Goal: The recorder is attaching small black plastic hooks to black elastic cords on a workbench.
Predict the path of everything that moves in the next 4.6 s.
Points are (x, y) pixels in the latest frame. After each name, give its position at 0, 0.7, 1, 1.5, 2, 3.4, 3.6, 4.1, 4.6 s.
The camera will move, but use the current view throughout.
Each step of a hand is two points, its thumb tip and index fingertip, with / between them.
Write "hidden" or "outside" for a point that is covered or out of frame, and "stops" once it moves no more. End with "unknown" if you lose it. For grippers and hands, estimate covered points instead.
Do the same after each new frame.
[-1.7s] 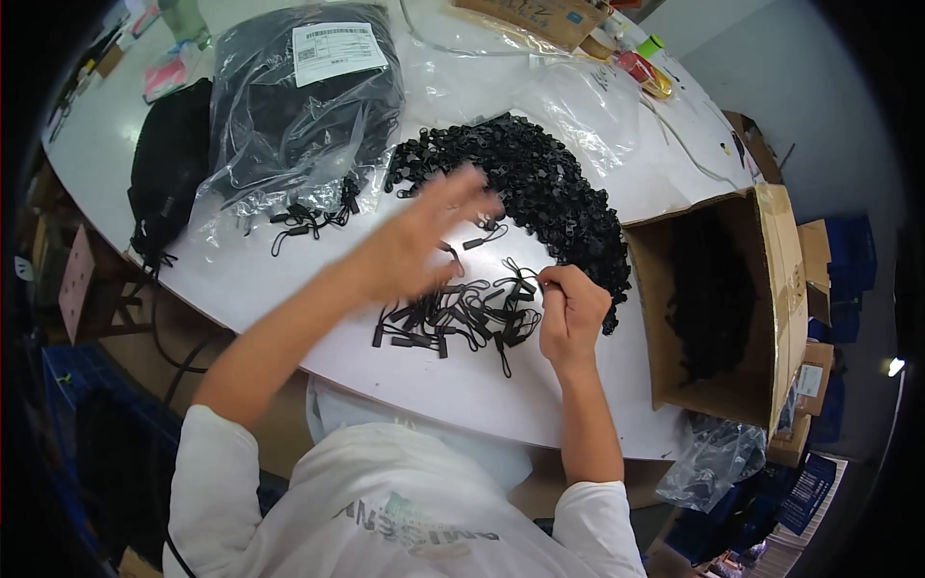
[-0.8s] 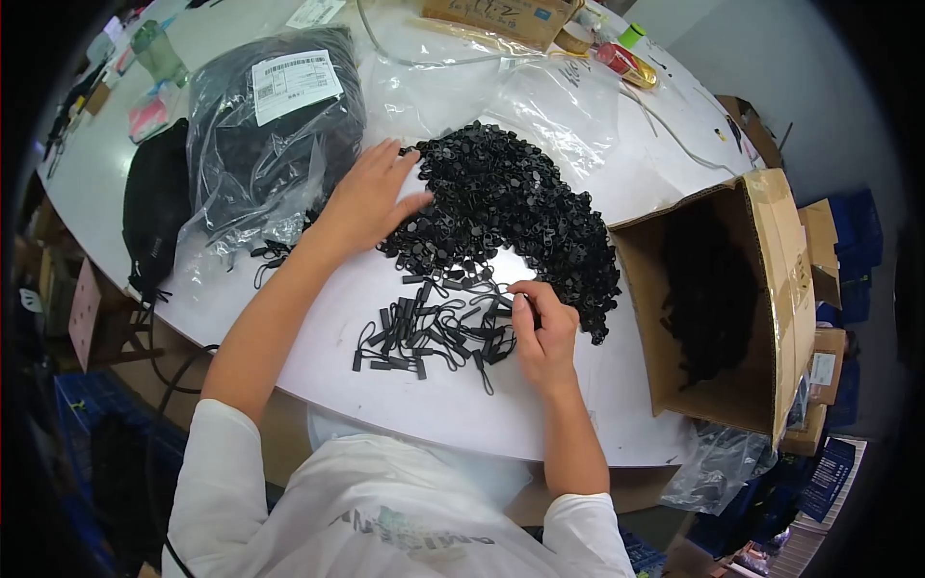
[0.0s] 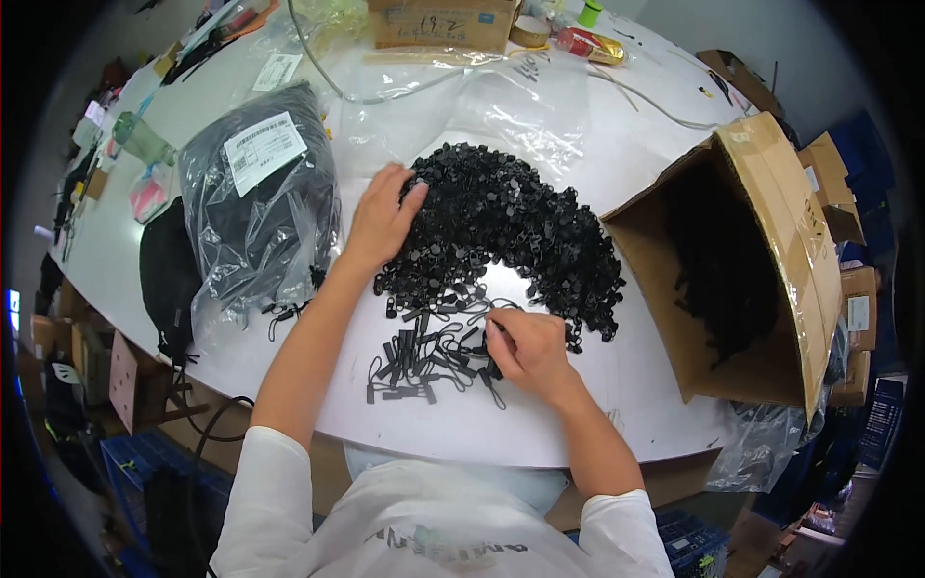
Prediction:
black elastic cord loop: (499, 327) (497, 334) (498, 333) (502, 317) (520, 327) (505, 326) (500, 332) (482, 334) (488, 350)
small black plastic hook: hidden hidden hidden hidden hidden (387, 280) (416, 276) (473, 331) hidden
left hand: (421, 189)/(408, 165) (426, 150)/(422, 142) (454, 181)/(456, 153) (449, 240)/(450, 202) (376, 324)/(348, 290) (383, 288)/(373, 287) (410, 275)/(414, 277) (461, 332)/(464, 323) (470, 351)/(475, 349)
right hand: (492, 325)/(493, 321) (488, 330)/(490, 324) (486, 330)/(488, 324) (492, 325)/(497, 317) (504, 325)/(512, 323) (491, 324)/(500, 325) (480, 332)/(487, 332) (492, 334)/(485, 325) (488, 361)/(484, 358)

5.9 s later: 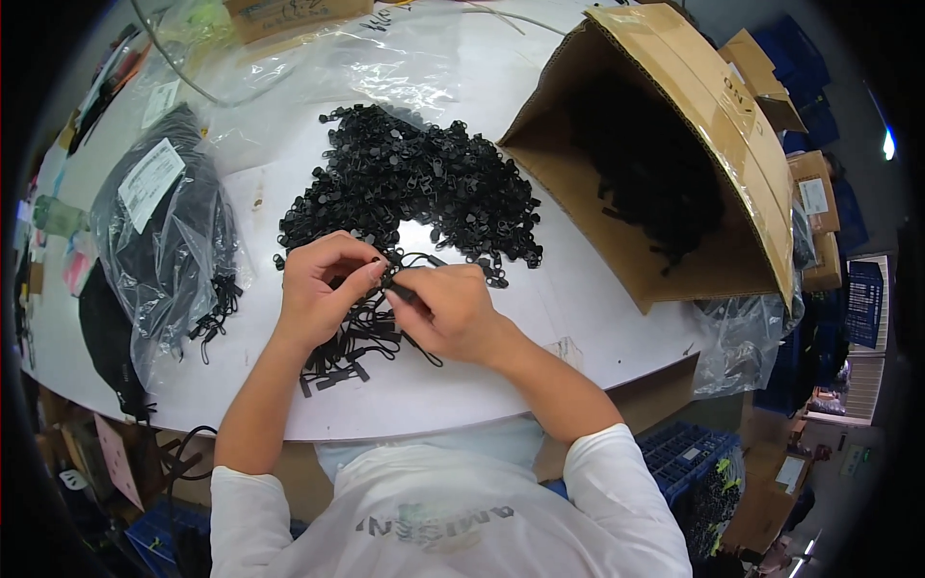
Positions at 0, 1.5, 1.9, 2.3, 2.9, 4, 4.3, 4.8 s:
black elastic cord loop: (397, 288) (414, 293) (421, 305) hidden hidden hidden hidden hidden
small black plastic hook: (387, 273) (407, 289) hidden hidden hidden hidden hidden hidden
black elastic cord loop: hidden hidden hidden hidden (578, 236) (560, 299) (575, 288) (581, 292)
left hand: (379, 271)/(382, 260) (397, 292)/(394, 282) (355, 284)/(333, 281) (290, 314)/(257, 299) (308, 305)/(280, 295) (289, 297)/(277, 284) (286, 284)/(277, 276) (273, 279)/(267, 278)
right hand: (391, 299)/(395, 288) (410, 306)/(427, 307) (416, 304)/(435, 298) (637, 210)/(631, 200) (603, 199)/(582, 183) (545, 300)/(565, 283) (568, 285)/(584, 290) (577, 293)/(579, 290)

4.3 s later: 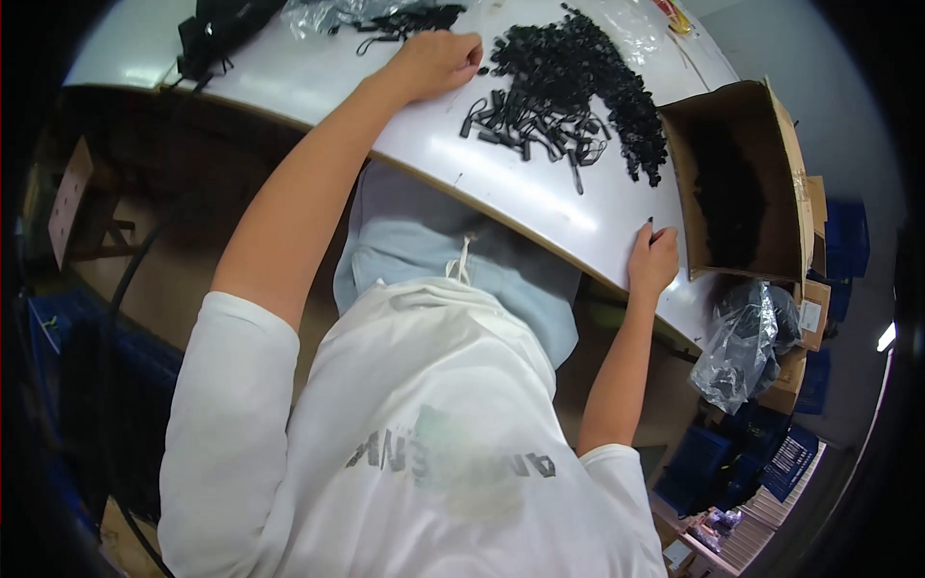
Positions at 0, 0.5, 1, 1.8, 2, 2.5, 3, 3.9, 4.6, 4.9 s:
black elastic cord loop: (652, 231) (665, 229) (641, 249) (638, 248) (639, 248) (642, 251) (648, 208) (612, 213) (607, 196) (609, 191)
small black plastic hook: (481, 71) (476, 54) (451, 66) (444, 67) (448, 66) (443, 67) (502, 81) outside (605, 21) hidden
left hand: (472, 66)/(471, 55) (471, 52)/(462, 50) (448, 63)/(438, 61) (439, 63)/(431, 63) (442, 62)/(435, 62) (438, 62)/(432, 62) (499, 72)/(494, 70) outside (603, 20)/(602, 21) (585, 74)/(579, 76)
right hand: (650, 225)/(656, 238) (664, 226)/(662, 229) (640, 243)/(639, 241) (635, 241)/(634, 238) (636, 240)/(635, 237) (640, 243)/(638, 235) (637, 217)/(646, 197) (618, 227)/(600, 204) (607, 211)/(608, 174) (601, 210)/(608, 195)

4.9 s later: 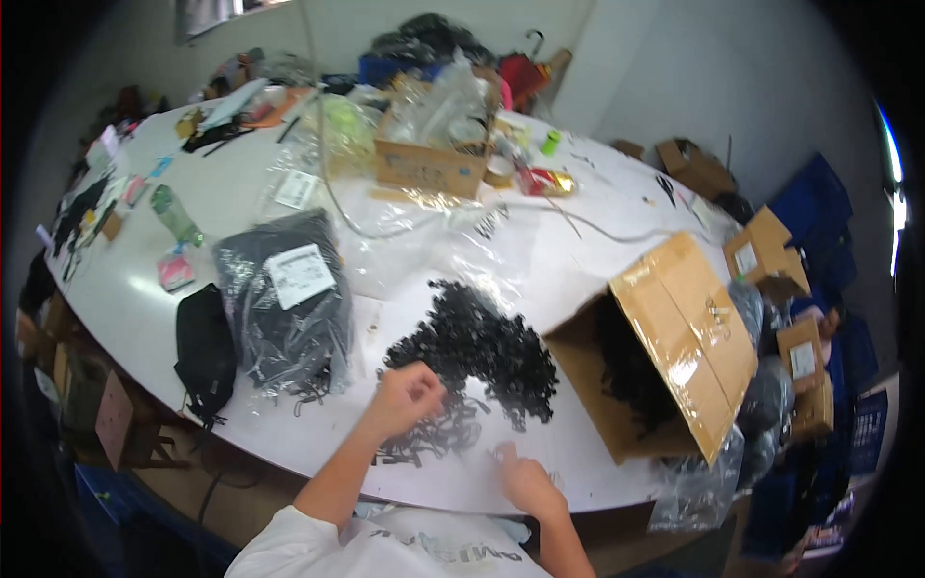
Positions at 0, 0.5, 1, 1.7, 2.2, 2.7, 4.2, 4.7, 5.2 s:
black elastic cord loop: (499, 452) (496, 451) (492, 449) (486, 444) (472, 434) (475, 438) (463, 453) (459, 454) (468, 453)
small black plastic hook: hidden hidden hidden (461, 425) (466, 427) (470, 432) (457, 453) (463, 464) (469, 477)
left hand: (440, 392)/(436, 393) (483, 423)/(478, 422) (443, 397)/(437, 397) (459, 426)/(452, 428) (464, 430)/(455, 431) (468, 435)/(460, 438) (452, 458)/(458, 446) (451, 451)/(452, 443) (463, 475)/(457, 468)
right hand: (496, 468)/(503, 451) (478, 450)/(477, 446) (490, 451)/(482, 441) (489, 444)/(485, 444) (474, 446)/(475, 433) (472, 443)/(471, 430) (461, 459)/(465, 459) (457, 464)/(464, 461) (461, 475)/(468, 466)

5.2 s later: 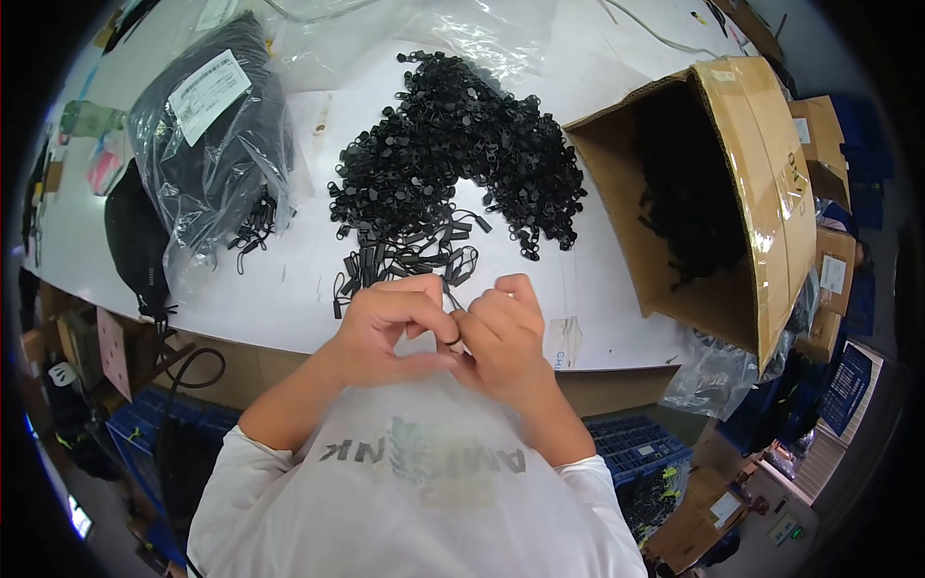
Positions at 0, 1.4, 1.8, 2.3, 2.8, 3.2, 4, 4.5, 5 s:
black elastic cord loop: hidden hidden hidden (461, 256) (484, 281) (499, 284) (471, 283) (463, 299) (457, 288)
small black plastic hook: hidden hidden hidden (345, 232) (352, 238) (351, 237) (368, 259) (422, 266) (428, 259)
left hand: (445, 346)/(436, 336) (358, 277)/(338, 282) (366, 297)/(348, 278) (347, 261)/(334, 244) (350, 249)/(342, 238) (347, 247)/(339, 238) (363, 263)/(356, 257) (421, 272)/(410, 270) (426, 267)/(414, 269)
right hand: (445, 336)/(455, 325) (631, 296)/(615, 296) (427, 289)/(457, 228) (461, 270)/(463, 259) (459, 274)/(477, 289) (467, 280)/(485, 286) (472, 282)/(466, 277) (456, 291)/(460, 297) (448, 292)/(455, 285)

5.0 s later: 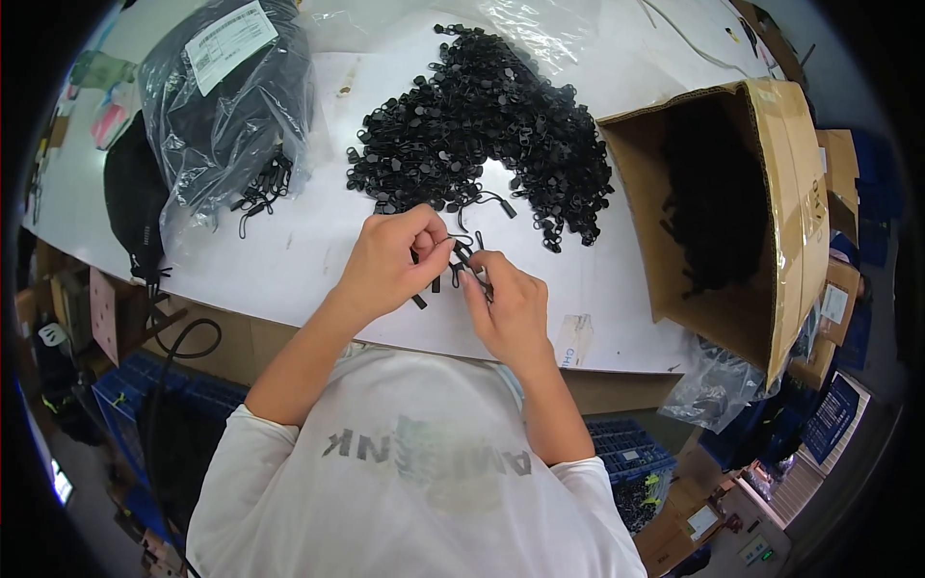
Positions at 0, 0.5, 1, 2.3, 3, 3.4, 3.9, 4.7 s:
black elastic cord loop: (476, 272) (457, 269) (462, 268) (452, 288) (454, 289) (461, 304) (463, 300) hidden
small black plastic hook: (449, 238) (450, 249) hidden hidden (443, 272) hidden hidden hidden
left hand: (446, 247)/(432, 247) (447, 251)/(432, 254) (455, 270)/(442, 273) (431, 283)/(445, 269) (439, 280)/(439, 277) (454, 313)/(449, 291) (445, 288)/(448, 278) (329, 194)/(322, 190)
right hand: (466, 275)/(473, 268) (457, 283)/(467, 274) (458, 279)/(467, 275) (449, 293)/(453, 286) (447, 297)/(459, 298) (444, 297)/(458, 301) (455, 295)/(462, 293) (683, 253)/(665, 241)

